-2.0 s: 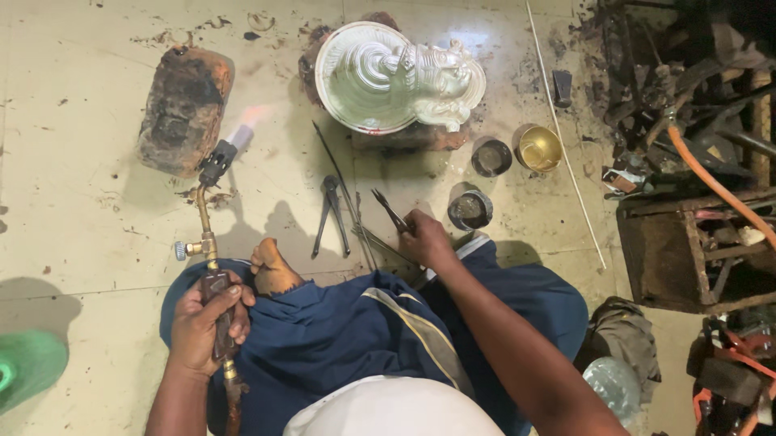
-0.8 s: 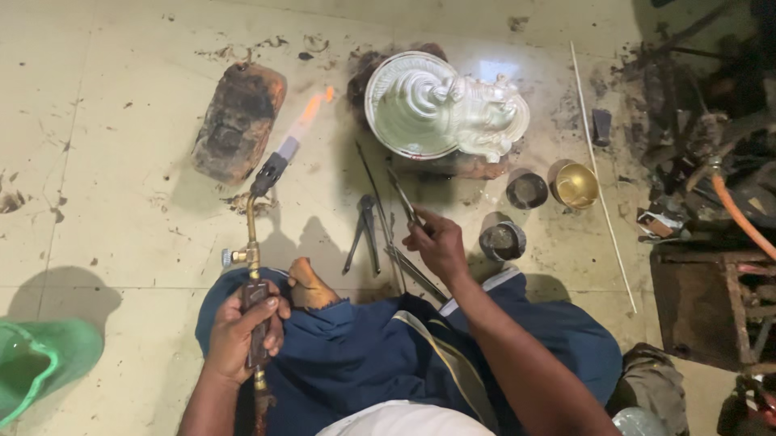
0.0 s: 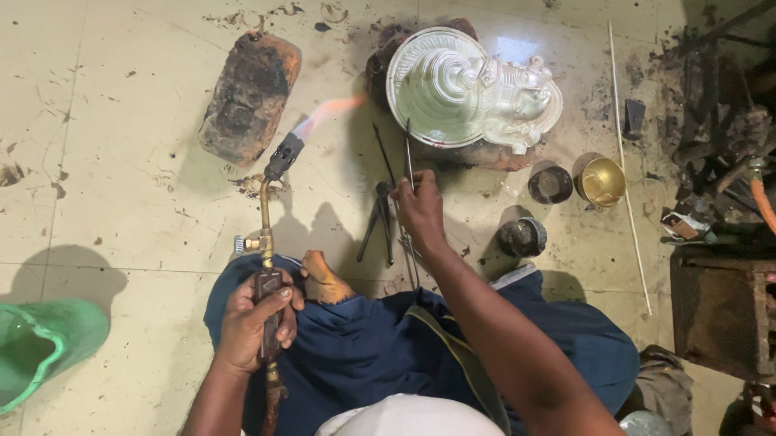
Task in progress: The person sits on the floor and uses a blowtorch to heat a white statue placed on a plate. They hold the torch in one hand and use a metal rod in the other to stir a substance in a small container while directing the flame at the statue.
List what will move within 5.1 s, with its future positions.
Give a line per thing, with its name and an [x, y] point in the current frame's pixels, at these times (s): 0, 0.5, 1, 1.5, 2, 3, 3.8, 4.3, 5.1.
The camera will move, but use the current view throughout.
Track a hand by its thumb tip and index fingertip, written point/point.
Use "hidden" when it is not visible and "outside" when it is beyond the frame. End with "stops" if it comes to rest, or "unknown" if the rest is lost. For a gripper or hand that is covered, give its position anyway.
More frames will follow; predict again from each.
silver-white statue with round base: [470, 93] [472, 92] [453, 90] [453, 78] [457, 81] [459, 89] [464, 82] [425, 92] [441, 91]
pointed metal tongs: [410, 160] [409, 157] [430, 182] [512, 168] [516, 171] [434, 205] [443, 186] [474, 195] [517, 173]
right hand: [404, 180]/[408, 181] [397, 185]/[393, 176] [434, 213]/[429, 192] [536, 196]/[519, 183] [528, 202]/[526, 180] [426, 220]/[418, 216] [428, 210]/[428, 191] [480, 222]/[471, 212] [528, 199]/[521, 187]

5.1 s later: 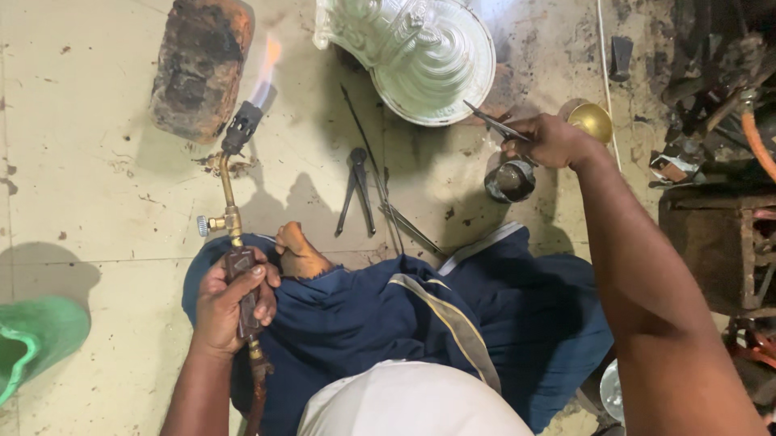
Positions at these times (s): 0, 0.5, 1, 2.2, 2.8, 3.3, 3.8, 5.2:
brass blowtorch: [233, 220] [232, 223] [227, 226] [192, 259] [215, 237] [219, 238] [223, 228] [226, 225]
silver-white statue with round base: [410, 40] [427, 81] stops
pointed metal tongs: [497, 125] [587, 148] [584, 244] [561, 246] [567, 242] stops
long steel tweezers: [415, 231] [415, 231] [415, 231] [415, 231] [415, 231] [415, 231] [415, 231] [484, 248]
left hand: [259, 269]/[261, 259] [257, 272]/[260, 261] [252, 274]/[255, 262] [280, 277]/[277, 268] [238, 289]/[242, 273] [241, 287]/[246, 272] [245, 280]/[251, 266] [251, 277]/[252, 263]
right hand: [511, 153]/[504, 141] [616, 171]/[589, 135] [608, 269]/[605, 267] [577, 275]/[571, 249] [603, 279]/[607, 267] [597, 260]/[602, 253] [576, 240]/[587, 236] [524, 216]/[517, 205]

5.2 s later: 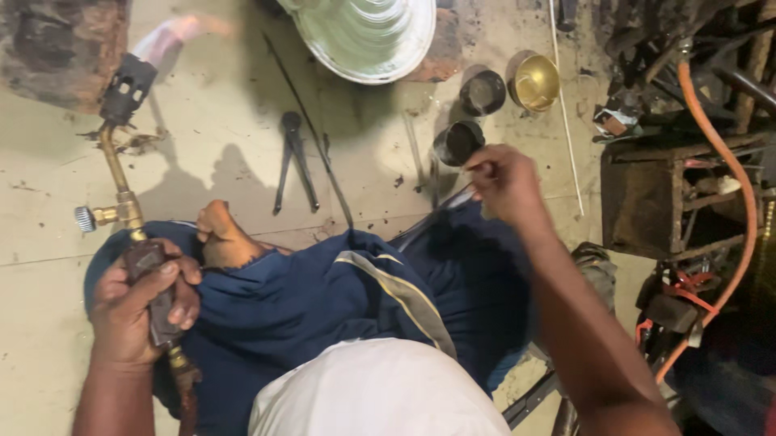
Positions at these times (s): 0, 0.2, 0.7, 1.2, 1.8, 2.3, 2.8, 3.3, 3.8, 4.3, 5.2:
long steel tweezers: [436, 213] [422, 186] [408, 159] [511, 138] [480, 139] [486, 135] [393, 84] [375, 81] [392, 78] [495, 145] [480, 141]
left hand: [170, 268]/[170, 251] [165, 269]/[170, 253] [156, 268]/[163, 255] [155, 268]/[162, 260] [154, 270]/[159, 265] [160, 272]/[164, 261] [174, 266]/[177, 253] [174, 265]/[178, 255] [175, 268]/[178, 254] [158, 273]/[162, 264] [152, 273]/[158, 266]
right hand: [475, 178]/[467, 166] [478, 195]/[473, 180] [409, 172]/[411, 166] [513, 148]/[512, 128] [486, 143]/[483, 146] [502, 147]/[498, 138] [415, 92]/[407, 84] [402, 96]/[390, 81] [412, 89]/[400, 76] [517, 160]/[513, 151] [495, 147]/[487, 141]

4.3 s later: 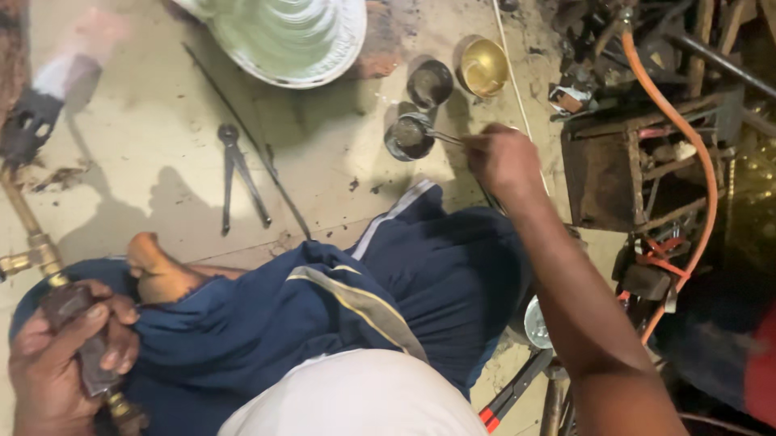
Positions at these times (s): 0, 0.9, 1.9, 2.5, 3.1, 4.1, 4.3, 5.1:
brass blowtorch: [45, 254] [39, 257] [53, 251] [53, 250] [203, 224] [248, 209] [248, 209] [247, 216]
long steel tweezers: [445, 137] [434, 132] [314, 75] [311, 69] [343, 237] stops
left hand: [95, 314]/[100, 303] [88, 315]/[95, 305] [106, 309]/[111, 293] [106, 307]/[110, 293] [235, 284]/[230, 287] [269, 271]/[267, 271] [270, 273]/[270, 277] [271, 268]/[267, 278]
right hand: [470, 149]/[465, 141] [448, 137]/[439, 132] [372, 80]/[344, 72] [357, 75]/[348, 64] [328, 191]/[322, 172] [224, 212]/[232, 198] [229, 210]/[234, 198] [308, 207]/[305, 199]

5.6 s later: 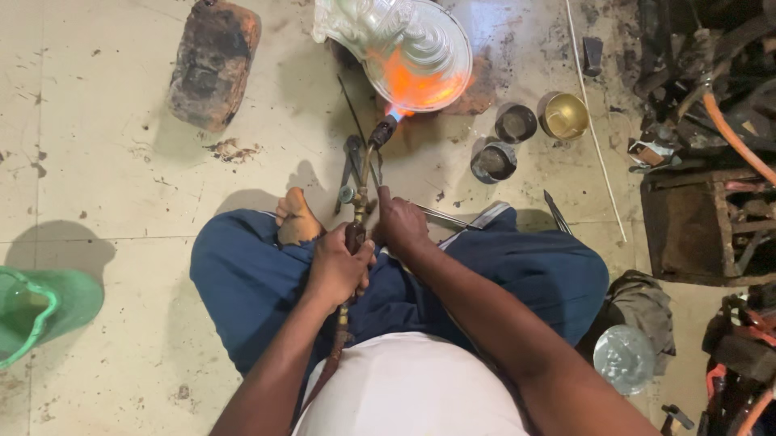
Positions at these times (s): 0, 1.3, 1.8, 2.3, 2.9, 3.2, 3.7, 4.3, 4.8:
brass blowtorch: [361, 197] [362, 172] [365, 177] [366, 179] [363, 201] [363, 196] [365, 183] [361, 202] [361, 203]
long dark metal rod: [366, 151] [263, 101] [290, 128] [278, 116] [248, 119] [231, 121] [232, 122] [390, 125] [508, 127]
right hand: [381, 227]/[385, 199] [330, 206]/[337, 179] [337, 208]/[346, 182] [337, 209]/[346, 183] [468, 217]/[462, 203] [344, 219]/[345, 179] [336, 216]/[342, 183] [403, 204]/[392, 184] [590, 170]/[585, 165]

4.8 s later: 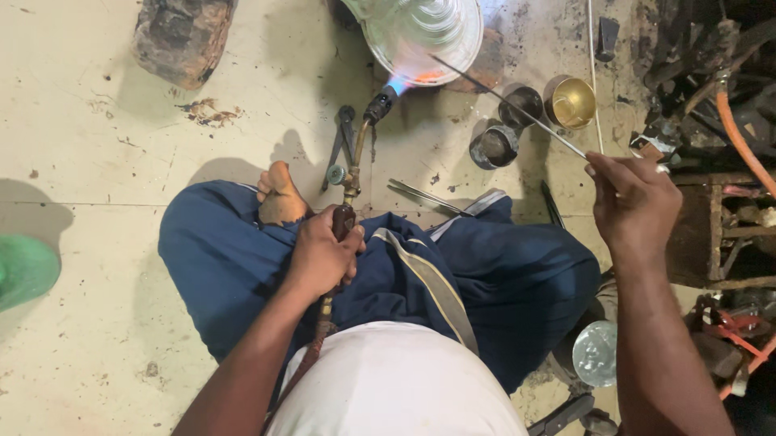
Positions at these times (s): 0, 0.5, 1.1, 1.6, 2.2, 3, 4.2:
long dark metal rod: [519, 111] [495, 113] [495, 112] [494, 112] [518, 97] [514, 109] [498, 104]
right hand: [597, 166]/[593, 159] [571, 154]/[566, 152] [568, 149]/[564, 148] [570, 148]/[565, 147] [596, 152]/[595, 148] [600, 139]/[597, 141] [587, 133]/[584, 134]

